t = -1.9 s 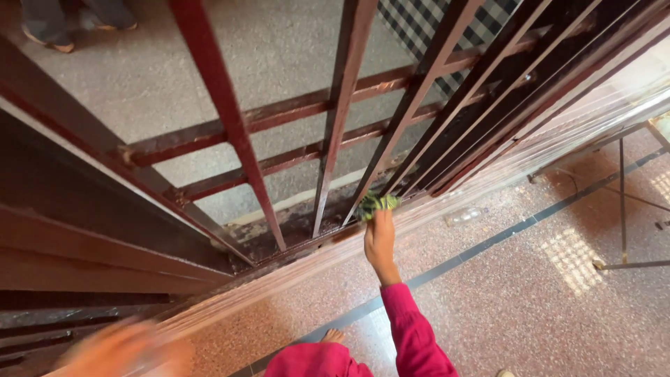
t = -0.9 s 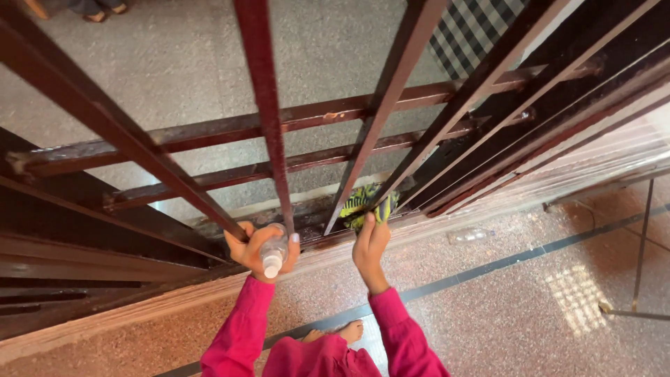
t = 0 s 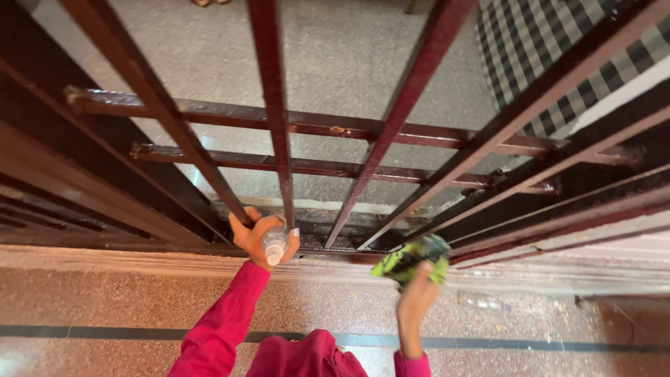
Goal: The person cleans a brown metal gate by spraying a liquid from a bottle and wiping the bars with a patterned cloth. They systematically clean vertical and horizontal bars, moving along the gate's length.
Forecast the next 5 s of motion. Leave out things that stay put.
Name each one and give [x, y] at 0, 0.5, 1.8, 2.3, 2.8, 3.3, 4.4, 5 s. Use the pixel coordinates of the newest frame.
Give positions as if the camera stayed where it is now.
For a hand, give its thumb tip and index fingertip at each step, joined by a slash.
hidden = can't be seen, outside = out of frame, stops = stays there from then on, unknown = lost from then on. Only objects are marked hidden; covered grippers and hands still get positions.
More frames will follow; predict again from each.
green and black patterned cloth: [416, 260] [437, 226] [395, 258] [432, 200] [399, 229] [402, 267] [530, 199] [435, 240]
right hand: [428, 260]/[432, 254] [401, 238]/[431, 226] [414, 266]/[404, 252] [448, 200]/[467, 190] [404, 225]/[410, 219] [439, 276]/[423, 259] [536, 207]/[534, 202] [437, 237]/[440, 230]

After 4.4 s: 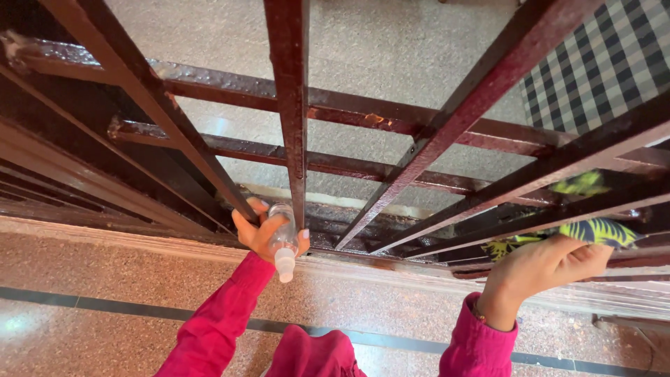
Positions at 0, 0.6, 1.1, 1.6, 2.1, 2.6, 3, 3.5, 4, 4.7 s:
green and black patterned cloth: [578, 226] [458, 258] [521, 254] [513, 247] [470, 296] outside outside [522, 285] [451, 296] [441, 285]
small clear spray bottle: [283, 242] [280, 242] [278, 248] [277, 253] [279, 252] [273, 244] [283, 272] [373, 294] stops
left hand: [305, 224]/[284, 217] [304, 223]/[281, 217] [301, 227]/[281, 219] [310, 235]/[293, 223] [300, 229]/[282, 216] [295, 227]/[273, 215] [302, 266]/[284, 249] [395, 302]/[397, 267] [398, 306]/[393, 273] [393, 306]/[387, 271]
right hand: [586, 236]/[582, 229] [461, 255]/[466, 247] [520, 259]/[536, 246] [518, 245]/[557, 227] [480, 314]/[482, 295] outside [598, 232]/[631, 210] [478, 261]/[494, 246] [441, 312]/[444, 292] [430, 291]/[443, 276]

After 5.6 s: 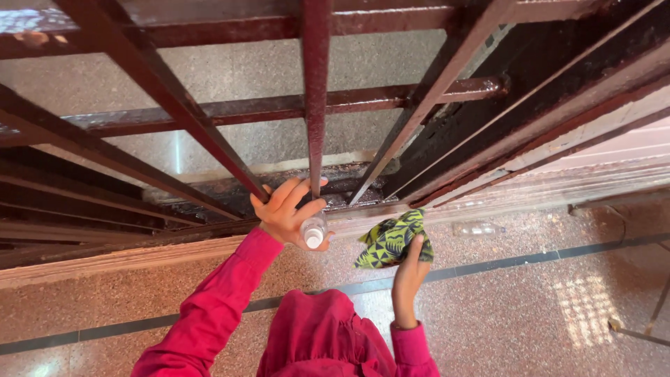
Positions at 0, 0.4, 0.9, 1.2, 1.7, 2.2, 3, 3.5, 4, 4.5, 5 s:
green and black patterned cloth: [395, 240] [339, 181] [344, 177] [345, 174] [352, 180] [377, 205] [370, 202] [365, 203] [354, 205] [335, 193] [333, 181]
right hand: [415, 234]/[403, 227] [327, 213]/[338, 183] [333, 206]/[340, 179] [332, 198]/[341, 173] [337, 216]/[342, 193] [357, 236]/[373, 206] [354, 226]/[360, 194] [355, 221]/[364, 198] [341, 234]/[336, 212] [320, 224]/[323, 202] [318, 211]/[323, 195]

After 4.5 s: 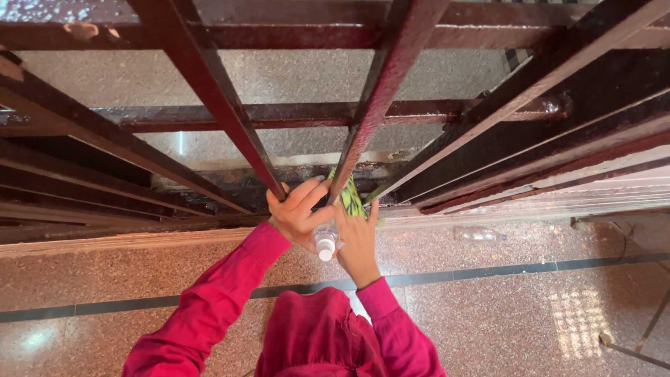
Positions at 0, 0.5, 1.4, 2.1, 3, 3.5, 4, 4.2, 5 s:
green and black patterned cloth: [350, 196] [347, 182] [369, 165] [378, 248] [491, 130] [404, 209] [411, 130] [398, 151] [425, 125]
small clear spray bottle: [326, 240] [327, 239] [324, 232] [324, 228] [324, 224] [325, 227] [327, 225] [328, 226] [333, 223]
left hand: [342, 236]/[327, 208] [346, 238]/[331, 203] [345, 221]/[330, 201] [344, 227]/[323, 203] [341, 227]/[321, 202] [342, 227]/[323, 203] [344, 226]/[328, 199] [344, 229]/[328, 200] [350, 228]/[333, 198]
right hand: [332, 226]/[336, 204] [329, 211]/[335, 195] [341, 188]/[355, 164] [413, 235]/[391, 229] [468, 142]/[471, 129] [395, 226]/[401, 208] [416, 126]/[422, 125] [401, 145]/[395, 154] [430, 137]/[448, 118]

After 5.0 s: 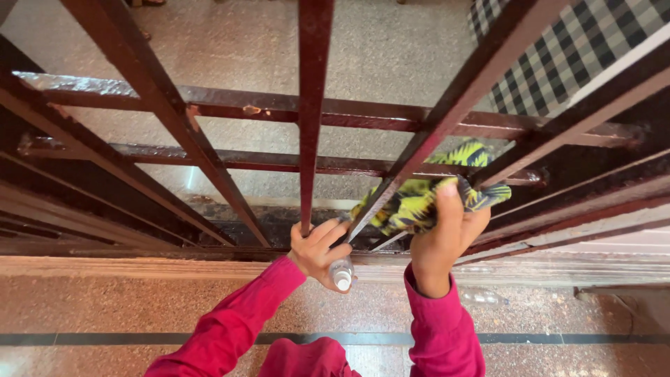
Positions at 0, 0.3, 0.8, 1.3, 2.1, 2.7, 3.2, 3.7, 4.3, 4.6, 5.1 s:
green and black patterned cloth: [434, 194] [411, 221] [378, 235] [409, 256] [380, 225] [389, 262] [367, 218] [329, 249] [334, 217] [323, 215] [310, 264]
small clear spray bottle: [341, 273] [342, 273] [342, 270] [351, 272] [355, 296] [243, 294] [258, 276] [257, 276] [260, 274] [263, 272] [214, 295]
left hand: [357, 280]/[343, 248] [358, 278]/[343, 247] [358, 278]/[343, 244] [365, 282]/[352, 245] [359, 311]/[357, 276] [259, 298]/[255, 278] [274, 287]/[269, 264] [274, 285]/[267, 262] [275, 287]/[269, 263] [277, 287]/[272, 261] [231, 298]/[206, 246]
right hand: [439, 205]/[455, 190] [421, 217]/[424, 205] [387, 242]/[391, 226] [405, 266]/[423, 247] [423, 224]/[406, 219] [375, 275]/[383, 262] [376, 213]/[443, 217] [336, 262]/[337, 253] [302, 242]/[343, 213] [316, 219]/[374, 201] [311, 287]/[315, 264]

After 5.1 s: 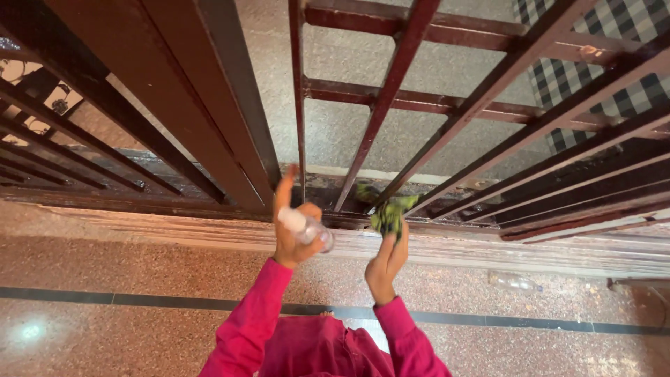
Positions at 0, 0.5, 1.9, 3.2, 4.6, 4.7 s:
green and black patterned cloth: [388, 210] [359, 131] [301, 117] [313, 172] [507, 260] [561, 244]
small clear spray bottle: [308, 229] [317, 218] [271, 217] [274, 215] [270, 218] [299, 246]
left hand: [325, 233]/[300, 186] [324, 224]/[319, 185] [282, 224]/[278, 208] [285, 218]/[285, 192] [292, 218]/[289, 196] [317, 237]/[318, 214]
right hand: [390, 231]/[392, 211] [361, 137]/[391, 120] [291, 129]/[296, 111] [313, 194]/[313, 187] [503, 267]/[502, 253] [549, 260]/[558, 241]

